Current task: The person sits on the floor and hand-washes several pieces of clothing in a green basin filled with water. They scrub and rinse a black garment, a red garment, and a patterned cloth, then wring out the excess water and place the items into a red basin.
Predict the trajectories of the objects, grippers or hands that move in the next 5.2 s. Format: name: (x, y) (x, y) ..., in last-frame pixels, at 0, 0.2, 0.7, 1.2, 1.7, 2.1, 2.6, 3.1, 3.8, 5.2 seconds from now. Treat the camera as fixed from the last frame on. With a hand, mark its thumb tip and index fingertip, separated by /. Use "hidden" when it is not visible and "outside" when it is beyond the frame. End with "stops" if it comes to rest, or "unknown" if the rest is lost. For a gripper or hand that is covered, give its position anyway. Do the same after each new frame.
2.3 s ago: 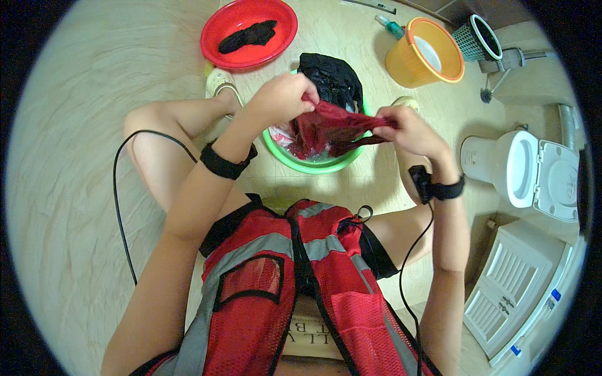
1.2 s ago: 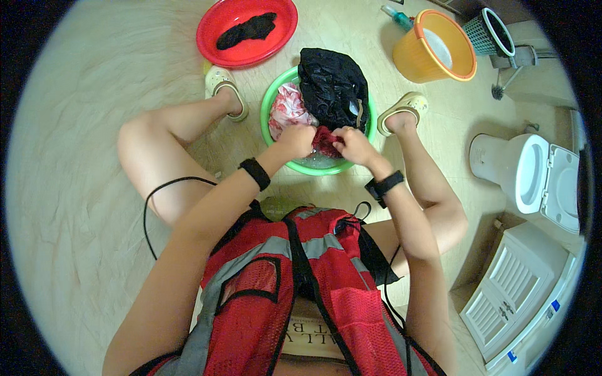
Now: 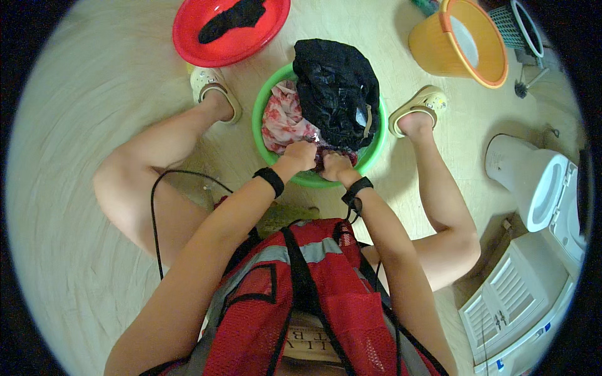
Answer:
dark red garment: (325, 155) (310, 160) (335, 149) (352, 164) (358, 151) (340, 148) (329, 155) (318, 145) (337, 135) (332, 119)
left hand: (311, 164)/(308, 158) (331, 151)/(318, 146) (343, 182)/(335, 201) (312, 127)/(337, 135) (327, 120)/(347, 118) (326, 132)/(332, 121) (331, 134)/(329, 117) (304, 97)/(308, 103) (358, 145)/(340, 108) (351, 115)/(330, 96)
right hand: (324, 168)/(327, 159) (312, 169)/(316, 145) (334, 150)/(338, 128) (382, 188)/(386, 154) (371, 177)/(395, 139) (343, 160)/(351, 133) (338, 181)/(325, 163) (319, 194)/(331, 160) (322, 170)/(322, 156) (318, 167)/(319, 157)

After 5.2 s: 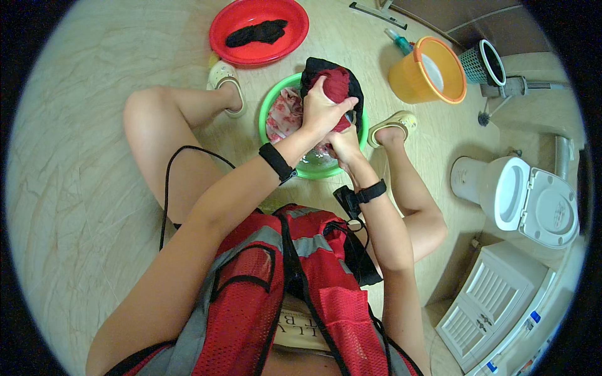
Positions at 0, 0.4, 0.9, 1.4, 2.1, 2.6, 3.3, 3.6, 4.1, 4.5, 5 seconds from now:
dark red garment: (336, 99) (335, 111) (321, 102) (327, 82) (327, 98) (317, 121) (318, 103) (324, 86) (317, 84) (321, 100) (320, 117)
left hand: (349, 97)/(337, 83) (354, 101)/(349, 92) (351, 79)/(339, 87) (328, 85)/(318, 89) (351, 97)/(354, 79) (349, 121)/(350, 112) (332, 106)/(333, 95) (341, 79)/(346, 78) (311, 84)/(316, 88) (324, 104)/(324, 109) (338, 117)/(338, 118)
right hand: (319, 135)/(321, 129) (316, 145)/(318, 140) (316, 96)/(329, 64) (373, 83)/(373, 63) (351, 87)/(354, 55) (349, 98)/(324, 71) (338, 115)/(345, 77) (314, 118)/(322, 94) (385, 82)/(368, 72) (352, 88)/(374, 69) (327, 118)/(341, 93)

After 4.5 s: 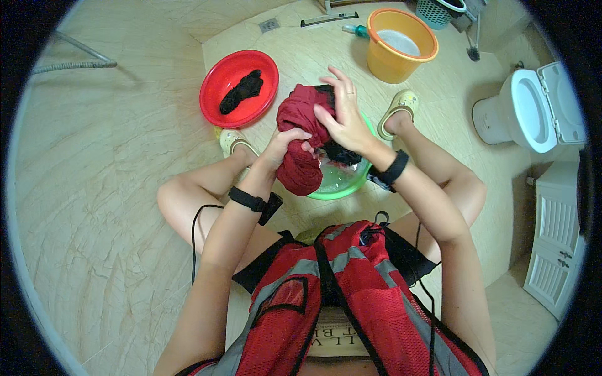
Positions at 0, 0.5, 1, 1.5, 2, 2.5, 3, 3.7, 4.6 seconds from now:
dark red garment: (301, 132) (315, 144) (300, 131) (227, 87) (242, 93) stops
cream white cloth: hidden hidden hidden hidden hidden (297, 137) (297, 137) (304, 148) (301, 157)
pink and white patterned cloth: (336, 160) (336, 160) (336, 160) (336, 160) (301, 137) (305, 147) (326, 164) (330, 161) (349, 168)
left hand: (305, 133)/(309, 136) (327, 136)/(329, 136) (305, 121)/(306, 119) (241, 77)/(226, 64) (307, 165)/(303, 153) (325, 171)/(317, 168) (330, 158)/(329, 150) (317, 159)/(312, 155) (289, 148)/(287, 137)
right hand: (315, 109)/(324, 81) (320, 140)/(321, 114) (316, 138)/(309, 104) (347, 136)/(343, 132) (352, 129)/(349, 127) (342, 174)/(330, 145) (358, 161)/(347, 153) (353, 183)/(356, 159) (312, 155)/(315, 152)

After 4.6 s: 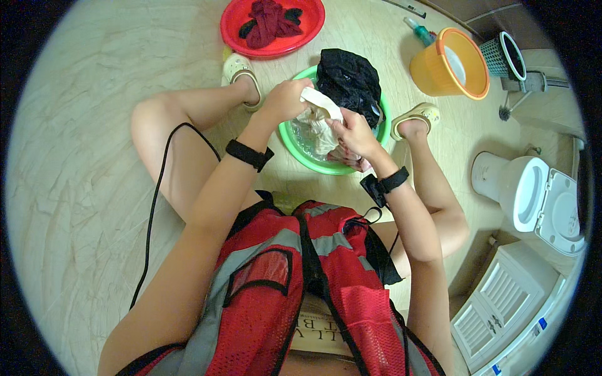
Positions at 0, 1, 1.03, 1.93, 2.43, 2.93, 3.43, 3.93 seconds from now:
cream white cloth: (319, 120) (302, 134) (303, 134) (301, 123) (303, 128) (304, 122) (303, 125) (322, 115)
left hand: (307, 104)/(310, 92) (292, 133)/(292, 130) (293, 131)/(293, 129) (286, 138)/(289, 131) (290, 133)/(293, 123) (294, 125)/(298, 120) (291, 123)/(290, 117) (320, 106)/(322, 101)
right hand: (329, 123)/(332, 120) (300, 162)/(302, 158) (301, 161)/(302, 158) (297, 149)/(296, 150) (305, 158)/(304, 158) (298, 149)/(300, 144) (305, 154)/(306, 153) (316, 119)/(331, 122)

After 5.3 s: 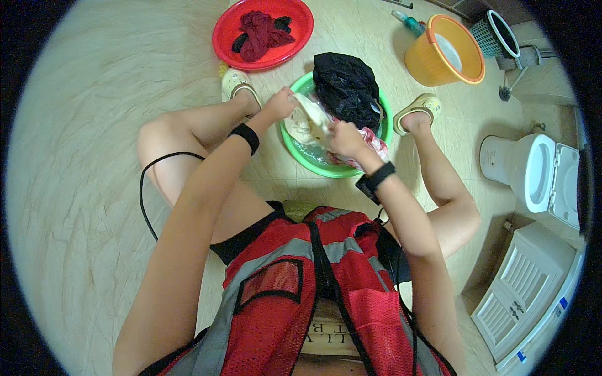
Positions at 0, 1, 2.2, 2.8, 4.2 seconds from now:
cream white cloth: (308, 120) (305, 150) (312, 78) (333, 105) (326, 102)
left hand: (296, 102)/(292, 97) (300, 139)/(300, 138) (264, 48)/(273, 50) (305, 78)/(336, 84) (326, 94)/(328, 103)
right hand: (326, 137)/(328, 132) (304, 157)/(304, 154) (337, 112)/(334, 91) (350, 85)/(339, 86) (322, 119)/(333, 96)

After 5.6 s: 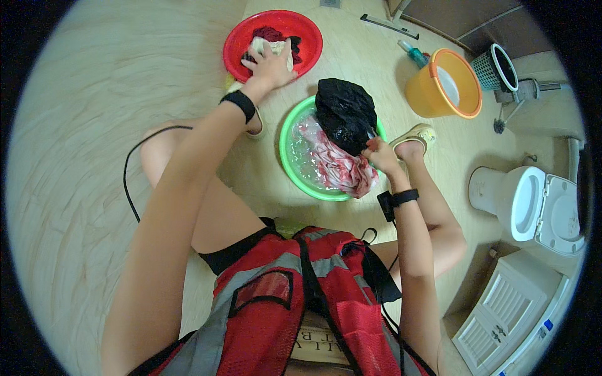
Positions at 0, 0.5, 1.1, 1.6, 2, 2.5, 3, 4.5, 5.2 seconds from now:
pink and white patterned cloth: (342, 166) (336, 168) (345, 206) (325, 179) (331, 156) (322, 143) (321, 147) (345, 154) (326, 148)
left hand: (296, 75)/(285, 44) (315, 176)/(314, 151) (340, 160)/(342, 132) (315, 172)/(314, 147) (316, 186)/(316, 152) (311, 173)/(311, 167) (310, 175)/(308, 174) (323, 169)/(327, 143) (312, 178)/(314, 169)
right hand: (361, 154)/(366, 146) (356, 174)/(358, 172) (374, 160)/(386, 151) (348, 161)/(344, 145) (323, 192)/(338, 172) (315, 186)/(328, 186) (325, 181)/(329, 184) (349, 163)/(345, 145) (325, 186)/(324, 172)

